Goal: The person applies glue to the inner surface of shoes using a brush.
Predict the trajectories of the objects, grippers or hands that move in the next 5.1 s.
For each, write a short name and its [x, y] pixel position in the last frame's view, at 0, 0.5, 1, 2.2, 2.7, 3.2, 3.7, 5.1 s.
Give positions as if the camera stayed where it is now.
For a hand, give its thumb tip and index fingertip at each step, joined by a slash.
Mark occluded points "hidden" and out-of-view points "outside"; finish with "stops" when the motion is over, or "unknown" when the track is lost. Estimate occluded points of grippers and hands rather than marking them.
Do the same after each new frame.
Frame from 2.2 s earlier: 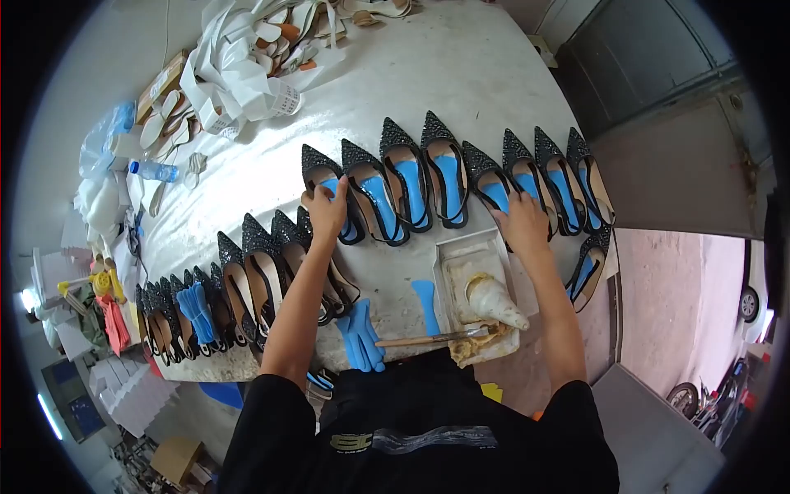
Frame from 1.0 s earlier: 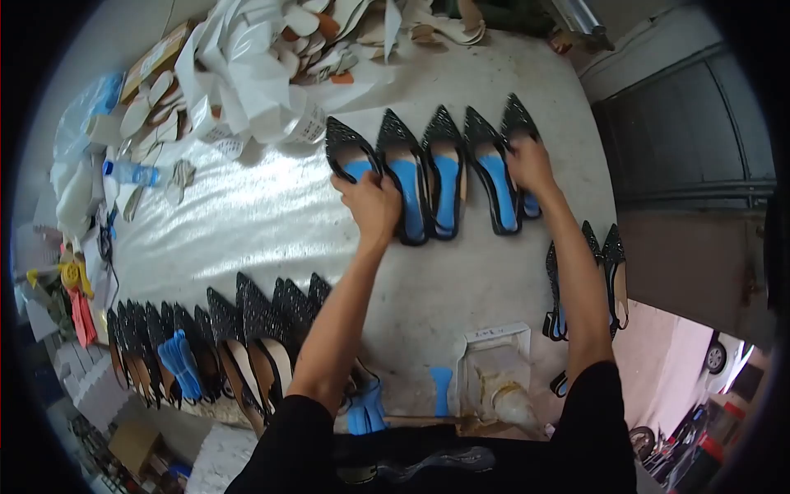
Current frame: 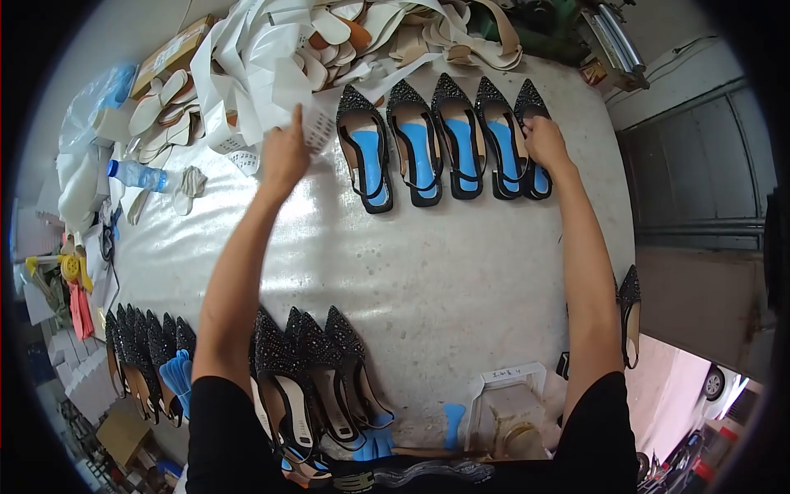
black studded slingback shoe: [364, 148] [364, 148] [368, 147] [311, 167] [324, 164] stops
black studded slingback shoe: [535, 136] [501, 142] stops
black studded slingback shoe: [580, 327] [580, 327] [580, 327] [536, 136] [539, 148] stops
black studded slingback shoe: [605, 312] [605, 312] [605, 312] [605, 312] [605, 312] [605, 312] [510, 281] [520, 288]
black studded slingback shoe: [630, 315] [630, 315] [630, 315] [630, 315] [630, 315] [627, 318] [553, 281] [560, 289]
black studded slingback shoe: [603, 398] [603, 398] [603, 398] [603, 398] [603, 398] [603, 398] [603, 398] [486, 333]
white printed paper strip: [302, 123] [267, 89] [272, 136] [272, 136] [289, 124] [277, 118] stops
left hand: [305, 146]/[297, 104] [272, 120]/[276, 76] [351, 157]/[345, 156] [298, 154]/[311, 160] [293, 164]/[295, 158] [593, 340]/[575, 314] [522, 296]/[508, 264] [491, 371]/[480, 321]
right hand: [527, 132]/[528, 131] [586, 241]/[597, 222] [574, 370]/[589, 368] [533, 184]/[562, 154] [573, 218]/[597, 185] [636, 329]/[635, 324] [570, 297]/[564, 289] [577, 366]/[573, 363]

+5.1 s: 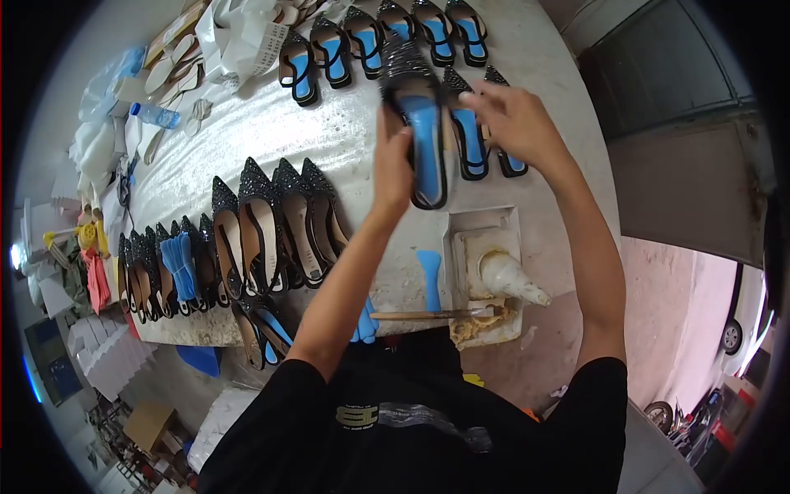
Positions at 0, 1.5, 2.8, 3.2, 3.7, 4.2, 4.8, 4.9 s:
black studded slingback shoe: [416, 123] [380, 295] hidden hidden hidden hidden hidden hidden
black studded slingback shoe: [260, 222] [260, 222] [394, 323] [394, 334] [401, 344] [402, 343] [412, 335] [414, 333]
wooden-handled glue brush: [430, 314] [419, 318] [541, 359] [572, 355] [432, 352] [433, 350] [415, 390] [404, 399]
left hand: [414, 132]/[405, 108] [288, 352]/[276, 336] [352, 372]/[371, 338] [356, 366]/[397, 348] [358, 372]/[384, 338] [355, 373]/[379, 333] unknown
right hand: [487, 104]/[492, 117] [435, 345]/[430, 338] [509, 342]/[509, 340] [544, 364]/[540, 358] [411, 342]/[413, 348] [412, 342]/[412, 347] [405, 389]/[403, 388] [390, 398]/[390, 396]

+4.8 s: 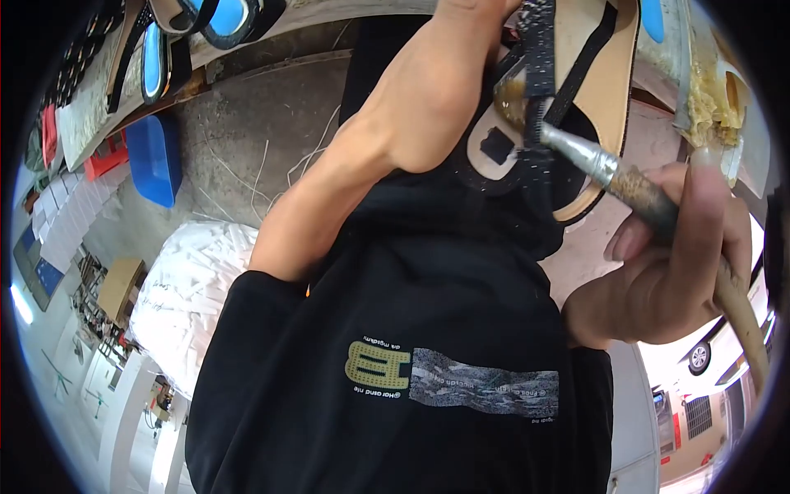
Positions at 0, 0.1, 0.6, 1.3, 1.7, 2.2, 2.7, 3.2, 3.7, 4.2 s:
black studded slingback shoe: [560, 69] [556, 78] [566, 75] [639, 6] [594, 45] [528, 50] [558, 2] [604, 39] [594, 74] [572, 60]
wooden-handled glue brush: [660, 210] [644, 239] [675, 249] [662, 179] [670, 212] [632, 44] hidden hidden [650, 36] [649, 33]
blue foam insole pad: [652, 19] [652, 19] [652, 19] [652, 19] [652, 19] [652, 19] [652, 19] hidden [543, 78] [538, 77]
right hand: [715, 179]/[673, 176] [684, 197]/[641, 191] [624, 256]/[652, 235] [621, 58]/[649, 58] [676, 157]/[651, 158] outside/[616, 20] unknown

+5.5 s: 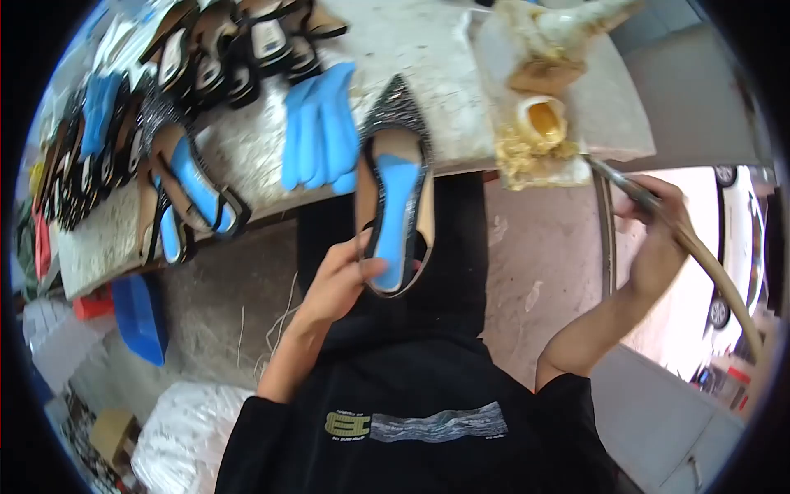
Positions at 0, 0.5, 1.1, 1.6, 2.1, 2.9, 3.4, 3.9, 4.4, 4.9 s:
black studded slingback shoe: [395, 188] [390, 189] [400, 200] [399, 204] [399, 189] outside outside outside hidden hidden
black studded slingback shoe: [266, 17] [266, 17] [266, 17] [266, 17] [266, 17] [266, 17] [266, 14] [398, 197] [406, 213] [404, 223]
wooden-handled glue brush: [679, 235] [651, 190] [465, 222] [442, 255] [590, 194] [619, 264] [623, 289] [637, 147] [686, 170] [476, 202]
blue foam insole pad: [395, 220] [395, 222] [388, 215] [387, 217] [393, 214] outside outside outside hidden hidden
left hand: [380, 255]/[398, 237] [327, 208]/[410, 208] [325, 212]/[383, 176] [319, 205]/[393, 183] [367, 218]/[388, 173] outside [301, 47]/[251, 54] [402, 286]/[352, 257] [373, 258]/[399, 216] [314, 228]/[374, 193]
right hand: [668, 183]/[628, 167] [647, 149]/[632, 141] [432, 184]/[430, 196] [452, 216]/[436, 229] [610, 174]/[581, 175] [626, 241]/[612, 244] [624, 261]/[618, 253] [604, 118]/[598, 137] [657, 158]/[638, 162] [459, 165]/[458, 184]

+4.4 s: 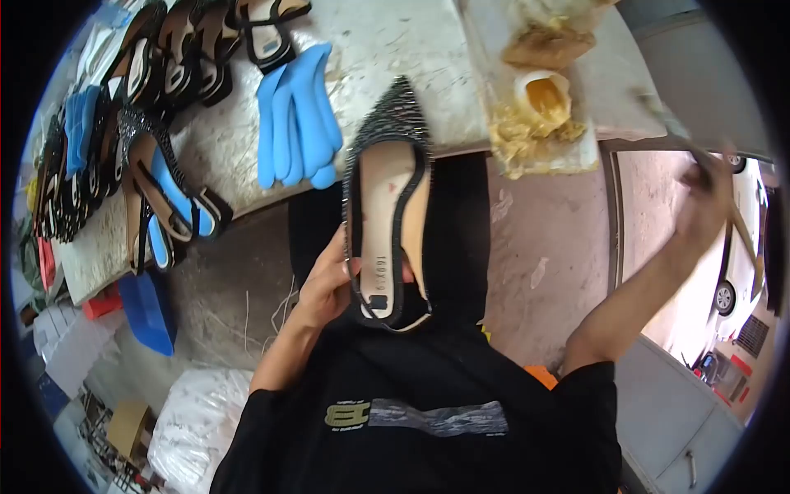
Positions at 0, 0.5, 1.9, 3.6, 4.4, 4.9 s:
black studded slingback shoe: [389, 207] [398, 219] [406, 210] [313, 211] [329, 223] [396, 194]
wooden-handled glue brush: [706, 167] [462, 200] [456, 262] [668, 169] [321, 24] [422, 135]
blue foam insole pad: hidden hidden hidden hidden [317, 55] [375, 230]
left hand: [352, 261]/[384, 209] [287, 234]/[356, 185] [284, 202]/[362, 173] [224, 312]/[275, 221] [232, 305]/[282, 225] [344, 242]/[372, 219]
right hand: [675, 148]/[653, 150] [443, 156]/[443, 178] [510, 270]/[502, 260] [700, 187]/[684, 148] [325, 71]/[341, 61] [386, 231]/[392, 182]

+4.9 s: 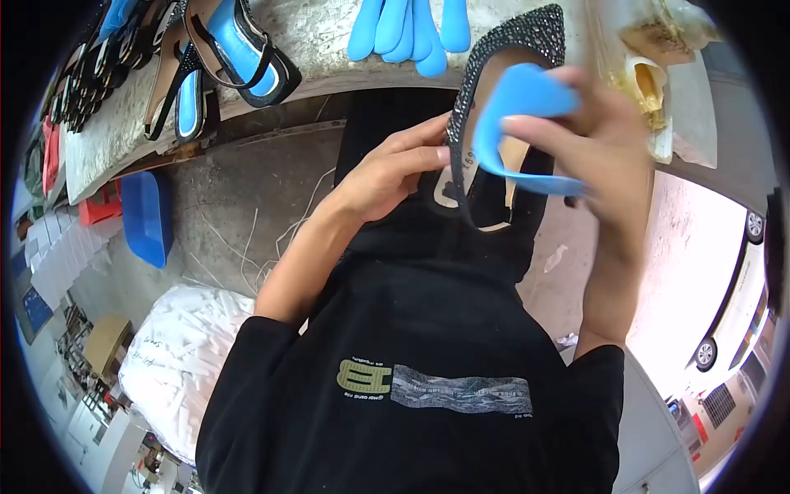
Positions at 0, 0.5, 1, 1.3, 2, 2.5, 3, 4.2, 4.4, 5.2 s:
black studded slingback shoe: [500, 111] [488, 122] [493, 116] [494, 112] [494, 106] [500, 107] [484, 113] [530, 104] [532, 101] hidden
wooden-handled glue brush: [595, 49] [531, 82] [442, 150] [441, 128] [745, 209] [713, 182] [579, 138] [605, 197] [610, 180] [682, 272]
blue foam insole pad: [509, 123] [473, 132] [473, 127] [472, 130] [473, 134] [482, 130] [467, 131] [513, 128] [520, 133] hidden
left hand: [447, 136]/[474, 127] [452, 198]/[463, 161] [442, 204]/[456, 162] [447, 198]/[466, 167] [413, 87]/[484, 128] [396, 91]/[477, 99] [406, 71]/[479, 83] [475, 148]/[478, 91] [490, 166]/[485, 99] unknown
right hand: [526, 126]/[541, 82] [493, 111]/[505, 84] [504, 158]/[496, 116] [500, 153]/[495, 106] [742, 171]/[731, 154] [740, 210]/[726, 179] [584, 113]/[571, 129] [604, 145]/[581, 152] [613, 120]/[591, 127] [700, 253]/[684, 247]

